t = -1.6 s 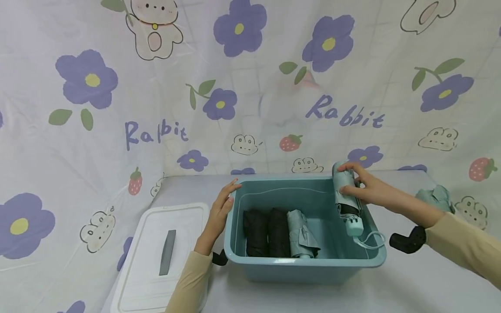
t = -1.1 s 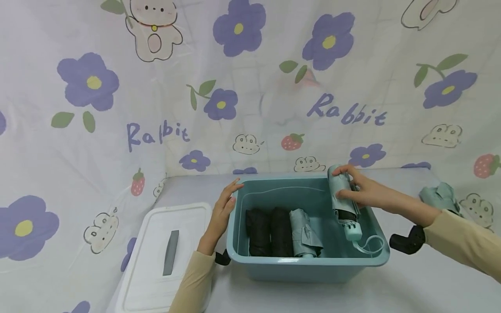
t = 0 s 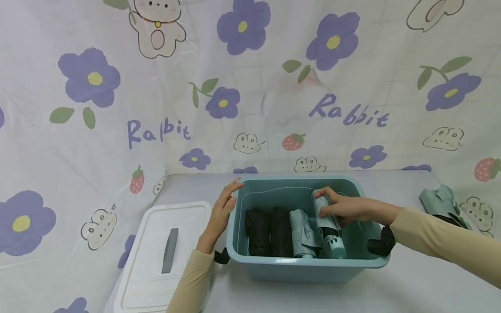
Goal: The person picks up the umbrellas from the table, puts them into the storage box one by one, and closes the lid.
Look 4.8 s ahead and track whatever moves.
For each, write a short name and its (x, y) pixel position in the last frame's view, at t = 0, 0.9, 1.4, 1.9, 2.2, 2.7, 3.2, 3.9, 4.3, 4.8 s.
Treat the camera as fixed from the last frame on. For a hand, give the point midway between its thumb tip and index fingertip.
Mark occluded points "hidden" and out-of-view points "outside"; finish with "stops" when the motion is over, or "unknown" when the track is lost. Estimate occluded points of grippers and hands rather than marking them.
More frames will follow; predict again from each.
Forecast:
light blue folded umbrella: (327, 224) (322, 232) (320, 234) (321, 236) (321, 237) (321, 236) stops
right hand: (314, 200) (310, 213) (307, 217) (307, 220) (307, 219) (307, 212) (307, 206) (307, 196) (312, 191) (326, 182)

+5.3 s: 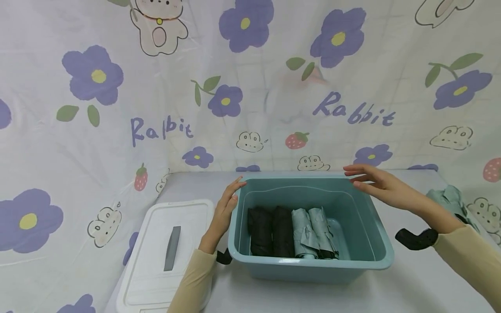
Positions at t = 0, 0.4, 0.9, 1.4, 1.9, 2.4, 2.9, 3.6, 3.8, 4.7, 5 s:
light blue folded umbrella with black lining: (452, 210) (452, 210) (452, 210) (452, 210) (452, 210) (452, 210) (452, 210) (447, 213) (447, 213) (440, 212) (435, 209)
right hand: (344, 176) (360, 177) (372, 182) (381, 184) (397, 187) (411, 195) (422, 205) (424, 201) (426, 203) (416, 200) (410, 194)

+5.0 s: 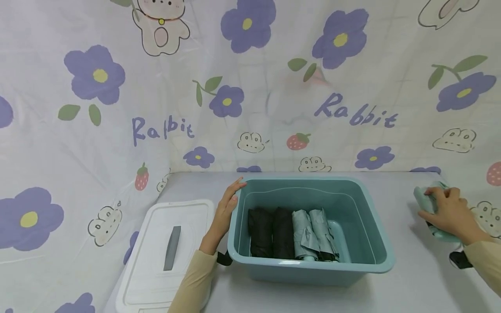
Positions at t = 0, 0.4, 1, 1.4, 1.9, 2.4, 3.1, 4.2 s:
light blue folded umbrella with black lining: (438, 212) (431, 207) (419, 205) (414, 204) (408, 203) (405, 200) (389, 202) (361, 214)
right hand: (412, 197) (405, 191) (397, 187) (393, 186) (385, 185) (384, 180) (367, 182) (338, 195)

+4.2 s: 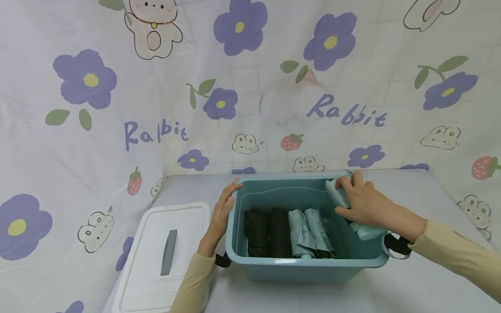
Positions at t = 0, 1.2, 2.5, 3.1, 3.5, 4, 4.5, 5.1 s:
light blue folded umbrella with black lining: (355, 209) (343, 215) (338, 225) (338, 228) stops
right hand: (332, 193) (321, 197) (317, 210) (317, 214) (316, 214) (315, 214) (317, 217) (320, 219)

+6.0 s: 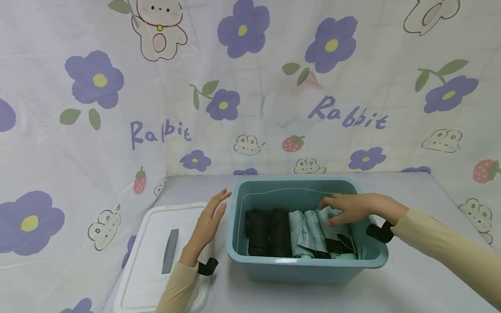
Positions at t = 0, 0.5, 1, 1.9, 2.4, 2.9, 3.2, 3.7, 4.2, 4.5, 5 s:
white box lid with gray handle: (170, 251) (170, 251) (170, 251) (171, 251) (166, 250) (160, 242) (160, 239) (159, 234) (167, 231) (176, 227) (188, 223)
left hand: (233, 195) (215, 212) (198, 224) (183, 234) (179, 232) (175, 226) (175, 223) (177, 219) (187, 220) (194, 219) (205, 216)
right hand: (318, 213) (326, 195) (338, 187) (343, 188) stops

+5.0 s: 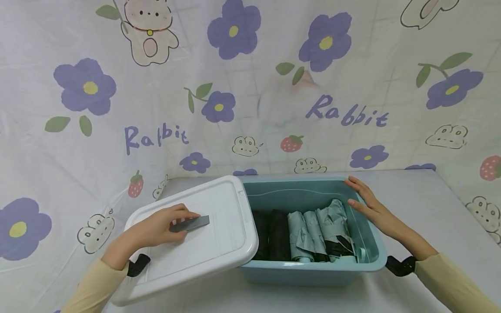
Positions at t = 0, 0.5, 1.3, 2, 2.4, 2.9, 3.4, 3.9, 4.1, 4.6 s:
white box lid with gray handle: (182, 227) (195, 223) (219, 217) (236, 212) (247, 212) (263, 212) (277, 210) (292, 211) stops
left hand: (202, 219) (215, 217) (236, 212) (251, 208) (261, 208) (275, 207) (288, 206) (302, 207) (303, 209) (264, 191)

